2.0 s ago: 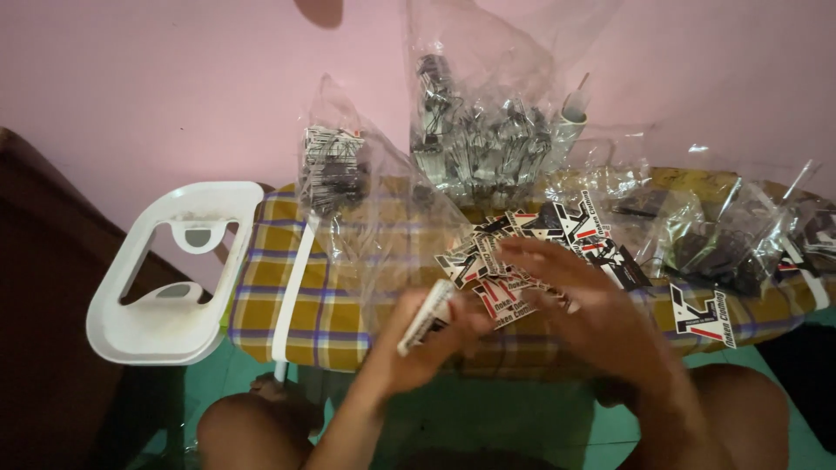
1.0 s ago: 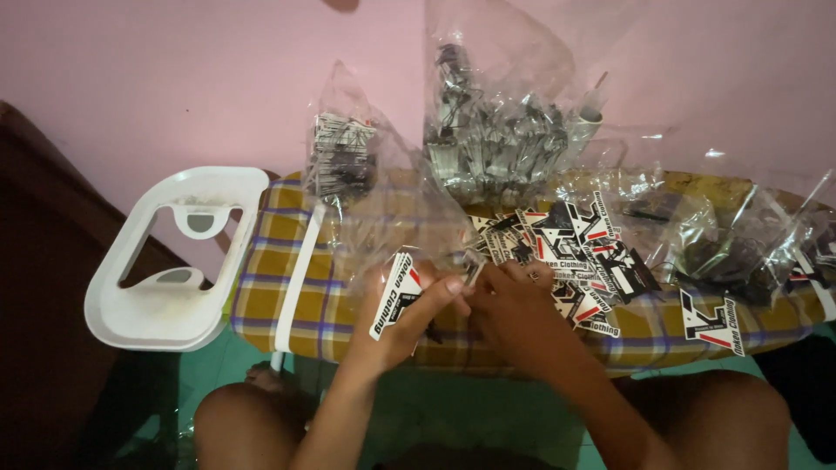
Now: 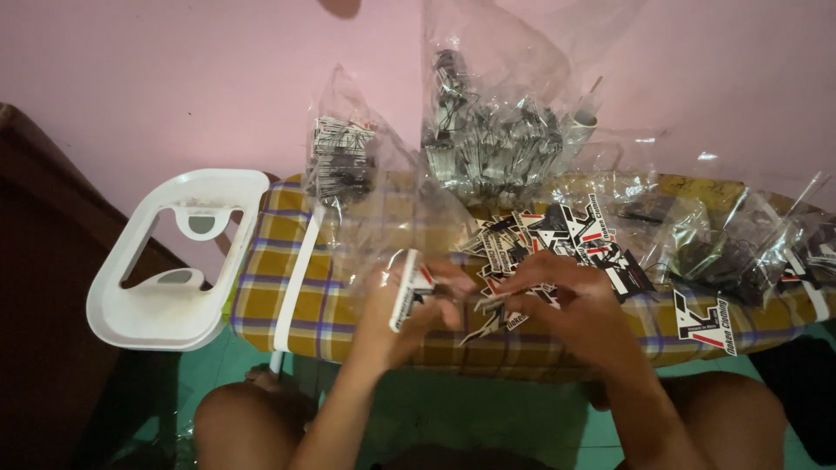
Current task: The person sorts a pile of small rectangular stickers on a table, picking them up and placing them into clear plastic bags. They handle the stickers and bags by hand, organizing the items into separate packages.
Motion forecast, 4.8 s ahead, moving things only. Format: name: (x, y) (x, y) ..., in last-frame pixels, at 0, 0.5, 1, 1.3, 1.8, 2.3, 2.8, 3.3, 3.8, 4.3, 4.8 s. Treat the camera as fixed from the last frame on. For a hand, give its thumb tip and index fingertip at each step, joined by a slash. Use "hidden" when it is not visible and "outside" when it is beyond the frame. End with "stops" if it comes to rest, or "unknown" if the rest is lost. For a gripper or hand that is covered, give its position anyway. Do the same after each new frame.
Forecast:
stack of K-shaped logo stickers: (413, 290) (447, 313) (446, 320) (450, 322) (481, 314) (465, 303) (449, 288) (442, 280) (466, 282) (468, 275) (460, 271)
single K-shaped logo sticker: (494, 308) (474, 317) hidden hidden hidden hidden hidden hidden hidden hidden hidden
left hand: (456, 302)/(460, 280) (484, 365)/(484, 330) (493, 332)/(490, 341) (486, 320)/(488, 311) (490, 337)/(506, 295) (492, 322)/(503, 286) (470, 301)/(479, 273) (464, 292)/(476, 266) (478, 293)/(484, 295) (492, 269)/(493, 286) (474, 278)/(489, 267)
right hand: (502, 301)/(498, 286) (493, 307)/(492, 294) (477, 332)/(457, 290) (486, 313)/(459, 293) (486, 314)/(491, 281) (518, 294)/(511, 244) (480, 320)/(471, 330) (497, 308)/(473, 285) (507, 295)/(504, 284) (514, 277)/(518, 260) (551, 250)/(549, 238)

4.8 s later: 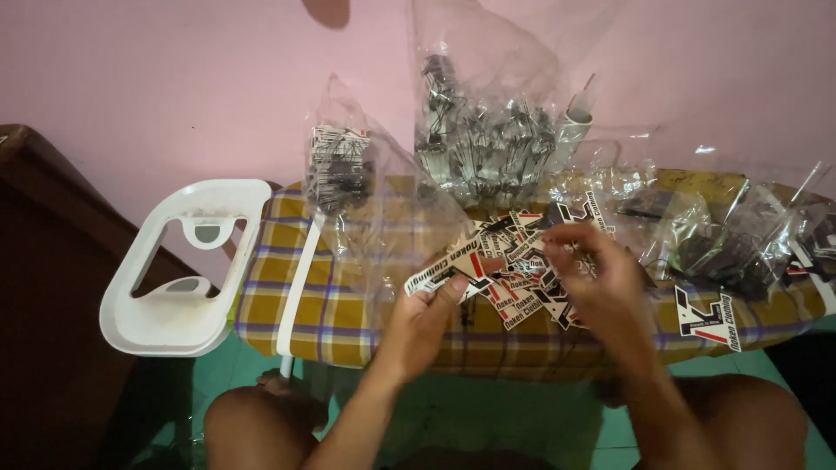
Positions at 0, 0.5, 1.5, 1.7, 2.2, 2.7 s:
stack of K-shaped logo stickers: (451, 272) (464, 302) (380, 200) (355, 176) (338, 147) (333, 146)
left hand: (464, 279)/(481, 267) (482, 308)/(496, 250) (426, 268)/(417, 267) (422, 270)/(416, 284) (407, 289)/(422, 278) (434, 306)/(409, 283)
right hand: (542, 249)/(542, 237) (483, 319)/(472, 311) (414, 239)/(422, 246) (392, 181)/(403, 199) (367, 165)/(358, 171) (350, 143)/(345, 142)

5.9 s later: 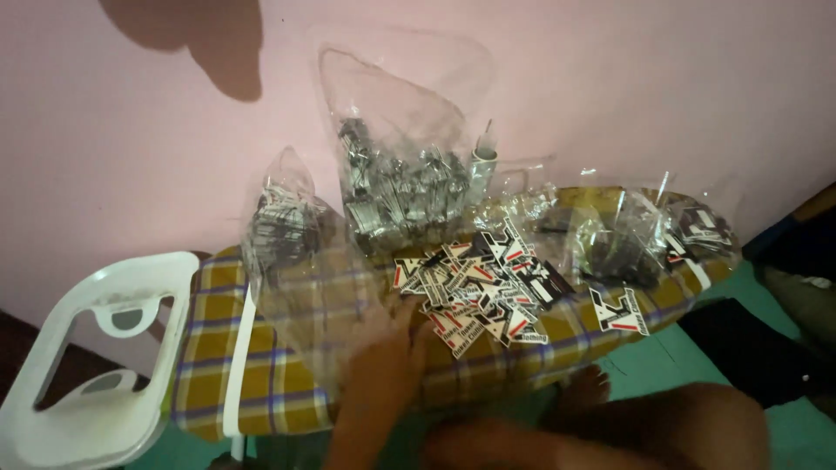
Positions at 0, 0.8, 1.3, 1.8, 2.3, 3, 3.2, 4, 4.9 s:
clear plastic bag of stacked stickers: (298, 261) (298, 246) (298, 246) (284, 250) (255, 310) (250, 305) (251, 307) (254, 295) (239, 297)
left hand: (433, 321)/(421, 299) (472, 331)/(463, 283) (178, 254)/(172, 251) (243, 261)/(256, 269) (133, 280)/(166, 278) (143, 284)/(143, 260) (115, 277)/(127, 252) (165, 236)/(194, 228) (165, 238)/(187, 230)
right hand: outside (547, 253)/(533, 241) (458, 257)/(444, 256) (334, 280)/(321, 252) (338, 246)/(340, 246) (308, 255)/(308, 234) (398, 318)/(387, 327) (242, 320)/(246, 313) (236, 316)/(241, 327)

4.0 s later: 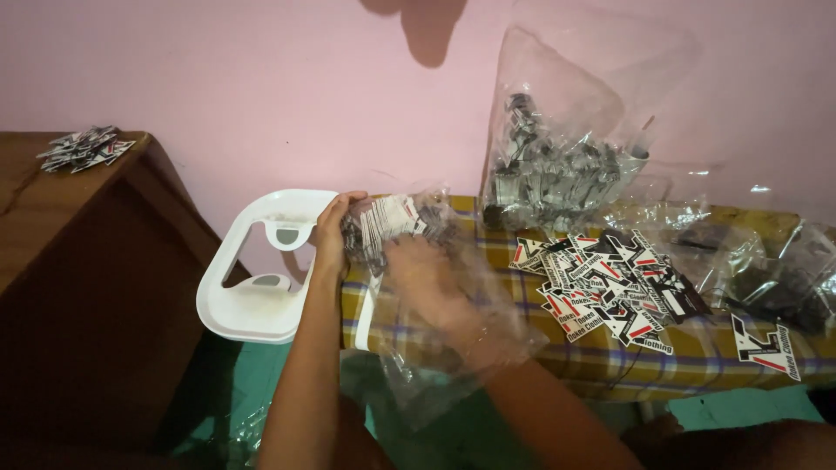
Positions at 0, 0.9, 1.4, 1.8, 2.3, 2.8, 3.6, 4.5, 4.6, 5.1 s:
left hand: (343, 195)/(361, 192) (343, 197)/(356, 193) (342, 199)/(344, 193) (459, 359)/(456, 361) (597, 305)/(587, 274) (583, 294)/(572, 269) (580, 300)/(582, 291) (578, 303)/(579, 298) (577, 302)/(576, 298) (568, 305)/(571, 300)
right hand: (393, 273)/(395, 268) (402, 266)/(406, 275) (479, 363)/(448, 338) (669, 292)/(646, 283) (662, 279)/(654, 252) (710, 254)/(700, 235) (643, 286)/(641, 260) outside outside outside

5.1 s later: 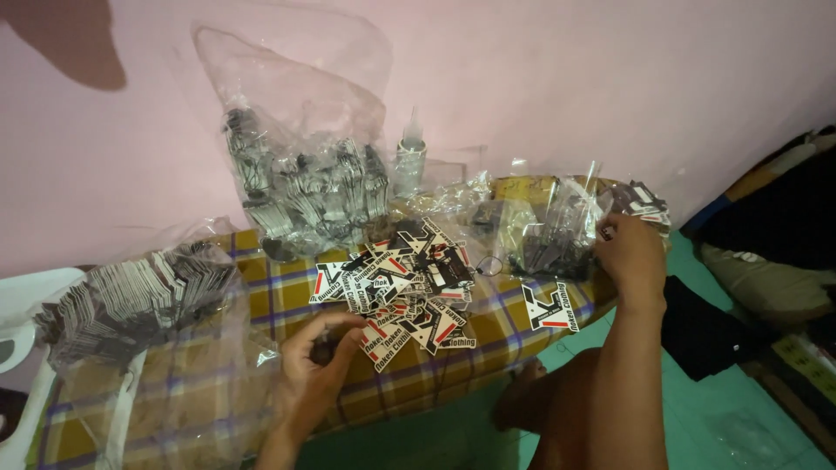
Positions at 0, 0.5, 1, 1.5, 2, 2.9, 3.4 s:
black rectangular tag: hidden (614, 228) (644, 203) (350, 299) (360, 313) stops
left hand: (359, 335)/(365, 327) (361, 336)/(365, 327) (363, 338)/(367, 327) (349, 327)/(353, 302) (353, 329)/(348, 314) (353, 326)/(341, 306) (353, 323)/(338, 305)
right hand: (600, 247)/(595, 233) (599, 243)/(609, 219) (632, 204)/(635, 202) (366, 371)/(344, 327) (668, 153)/(642, 150) (598, 145)/(572, 158) (576, 220)/(542, 181)

